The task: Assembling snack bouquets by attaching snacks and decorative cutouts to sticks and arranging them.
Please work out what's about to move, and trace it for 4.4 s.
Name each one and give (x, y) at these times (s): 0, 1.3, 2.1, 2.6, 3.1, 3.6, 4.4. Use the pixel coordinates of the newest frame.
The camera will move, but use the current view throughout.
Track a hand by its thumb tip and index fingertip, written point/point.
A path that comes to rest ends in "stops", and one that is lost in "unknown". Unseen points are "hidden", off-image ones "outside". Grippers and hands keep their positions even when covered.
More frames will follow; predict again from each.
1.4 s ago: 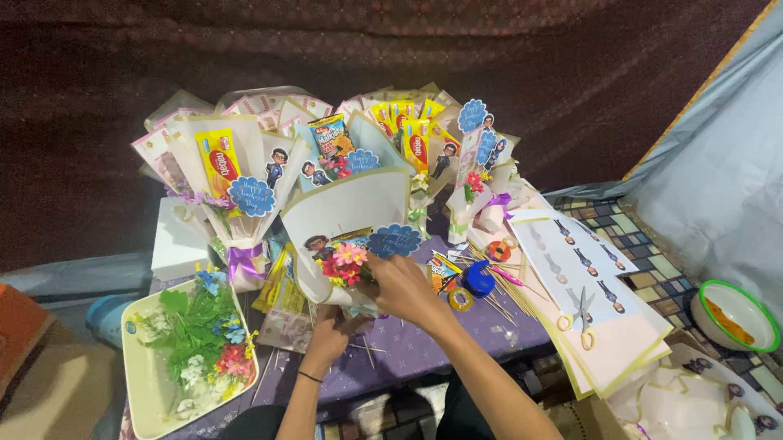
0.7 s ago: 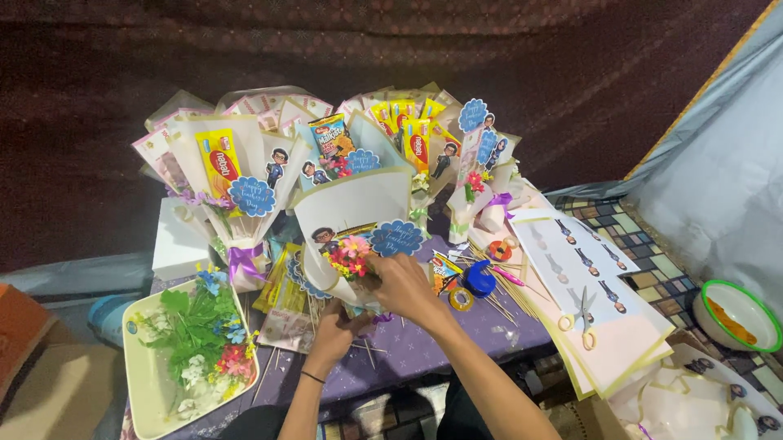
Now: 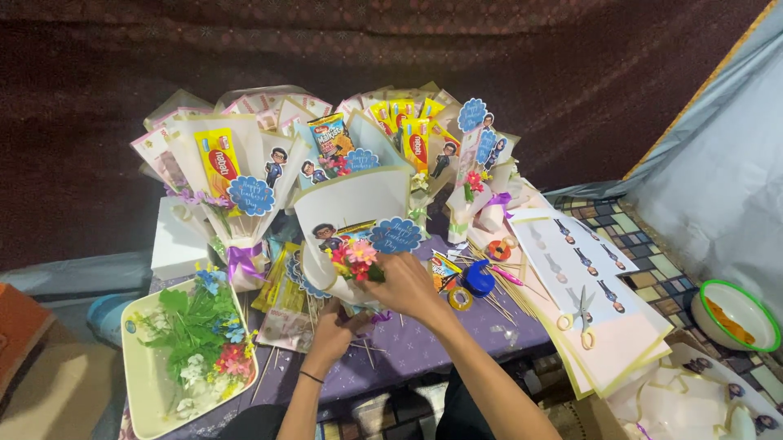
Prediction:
right hand: (362, 283)/(384, 279) (370, 295)/(384, 288) (364, 297)/(385, 292) (368, 301)/(389, 295) (368, 301)/(387, 293) (383, 302)/(388, 297) (379, 296)/(371, 277)

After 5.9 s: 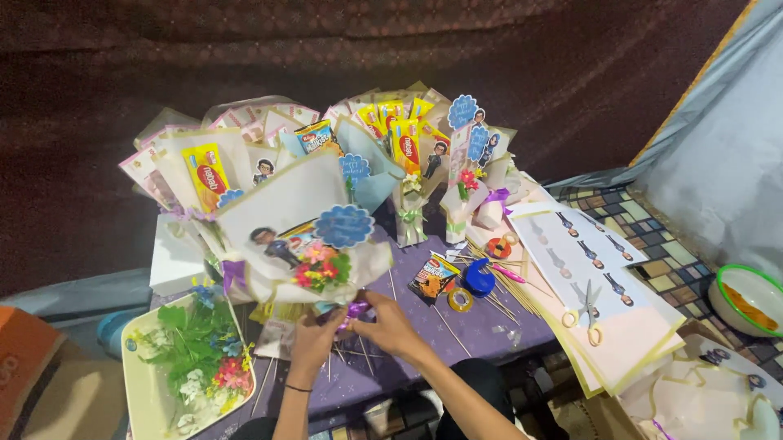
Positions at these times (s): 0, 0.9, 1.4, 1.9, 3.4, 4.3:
white-wrapped snack bouquet with pink flowers: (306, 244) (354, 177) (349, 184) (355, 183) (345, 173) (343, 179)
bunch of blue cutouts on sticks: hidden (315, 275) (308, 282) (305, 283) (294, 284) (305, 296)
left hand: (343, 316)/(339, 304) (371, 302)/(363, 276) (377, 293)/(369, 271) (363, 289)/(356, 284) (349, 290)/(348, 270) (335, 332)/(307, 293)
right hand: (349, 325)/(351, 310) (375, 254)/(384, 241) (384, 254)/(388, 237) (378, 257)/(384, 243) (366, 252)/(376, 229) (390, 310)/(392, 308)

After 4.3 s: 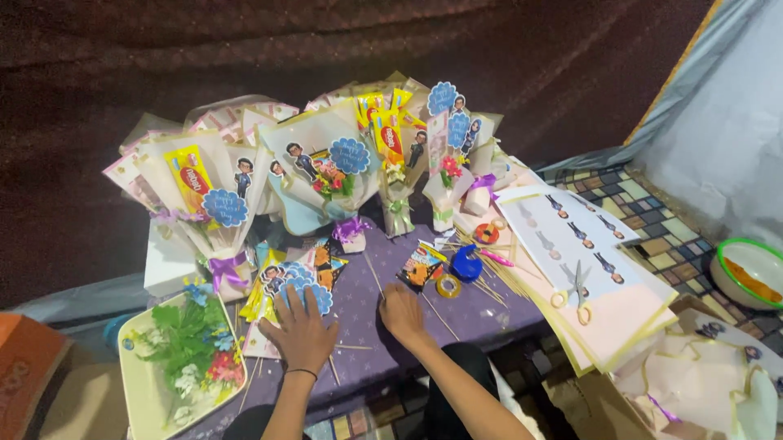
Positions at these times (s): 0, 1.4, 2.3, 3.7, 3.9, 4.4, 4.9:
bunch of blue cutouts on sticks: (301, 291) (311, 291) (301, 276) (299, 294) (302, 294) (322, 290) (316, 280)
left hand: (336, 325)/(306, 289) (319, 319)/(308, 324) (311, 308)/(312, 309) (324, 318)/(327, 317) (326, 320)/(326, 319) (341, 318)/(346, 314) (333, 307)/(340, 303)
right hand: (387, 301)/(389, 299) (377, 350)/(374, 343) (384, 347)/(383, 343) (345, 361)/(340, 355) (344, 356)/(335, 338) (350, 344)/(349, 347) (342, 326)/(332, 321)

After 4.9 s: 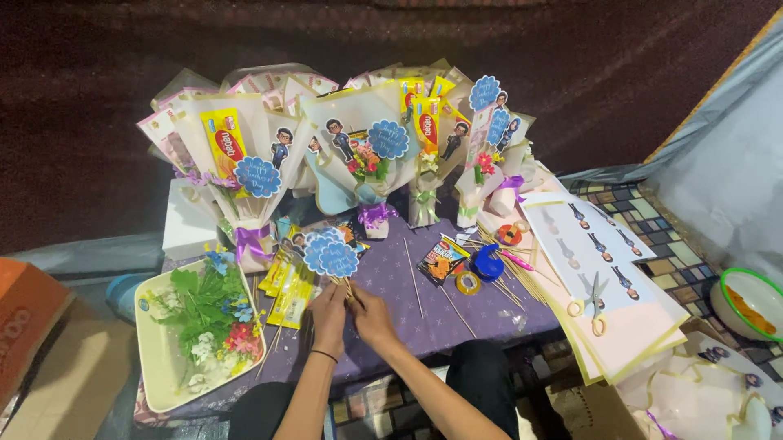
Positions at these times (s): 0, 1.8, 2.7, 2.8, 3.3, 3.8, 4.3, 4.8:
wooden skewer: (414, 277) (414, 277) (414, 277) (414, 277) (414, 277) (420, 265) (451, 286) (446, 285)
right hand: (351, 302)/(342, 296) (444, 284)/(440, 280) (426, 313)/(433, 286) (427, 312)/(435, 283) (406, 319)/(414, 291) (427, 303)/(431, 301) (461, 291)/(469, 287) (515, 295)/(517, 295)

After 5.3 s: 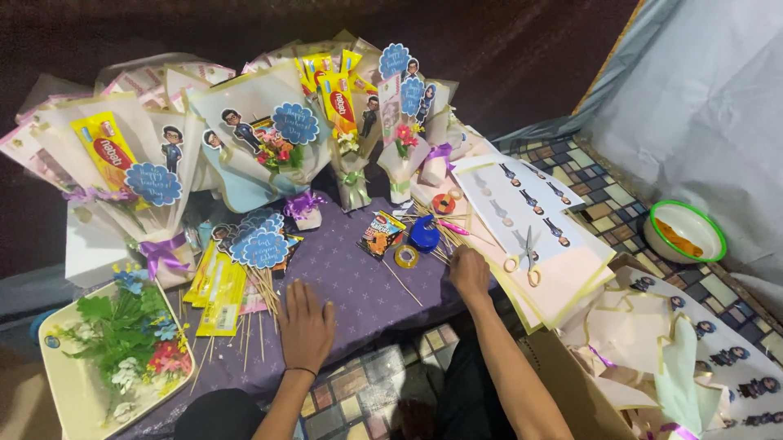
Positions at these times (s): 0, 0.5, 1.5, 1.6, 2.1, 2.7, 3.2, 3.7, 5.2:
black and orange snack packet: (380, 235) (380, 235) (380, 235) (380, 235) (381, 226) (326, 288) (329, 297) (340, 300) (337, 300)
wooden skewer: (370, 259) (363, 259) (362, 277) stops
left hand: (329, 306)/(306, 285) (326, 302)/(314, 277) (335, 310)/(314, 285) (348, 321)/(338, 294) (341, 307)/(323, 280) (312, 298)/(316, 307) (323, 302)/(318, 295) (332, 303)/(335, 305) (338, 303)/(329, 295)
right hand: (457, 264)/(456, 262) (400, 290)/(399, 285) (421, 247)/(420, 220) (408, 242)/(410, 222) (391, 233)/(400, 228) (328, 321)/(328, 311) (363, 271)/(359, 256) (360, 291)/(355, 276) (355, 313)/(359, 290)

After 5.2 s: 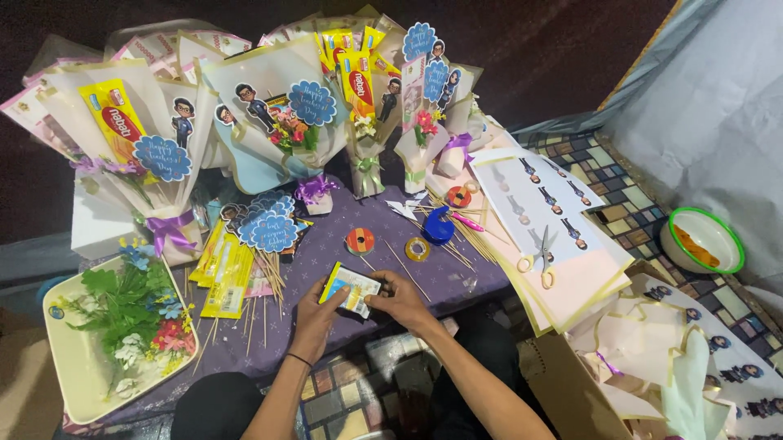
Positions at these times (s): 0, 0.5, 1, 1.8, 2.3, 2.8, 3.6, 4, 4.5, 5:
black and orange snack packet: (350, 291) (345, 287) (337, 282) (337, 283) (335, 282) (319, 280) (321, 275) (325, 278) stops
wooden skewer: (407, 270) (407, 270) (398, 259) (377, 310) (382, 326) (366, 293) (370, 303) (344, 308) stops
left hand: (349, 292)/(340, 283) (353, 296)/(345, 290) (344, 292)/(338, 286) (350, 298)/(338, 284) (344, 297)/(328, 281) (327, 292)/(316, 281) (331, 285)/(317, 276) (327, 283)/(326, 284) (316, 280)/(319, 284) (318, 281)/(320, 281)
right hand: (365, 302)/(370, 279) (404, 278)/(408, 267) (410, 277)/(414, 275) (383, 288)/(369, 274) (381, 281)/(369, 278) (394, 247)/(384, 239) (377, 275)/(374, 272) (350, 299)/(349, 294) (354, 302)/(350, 294) (349, 307)/(346, 296)

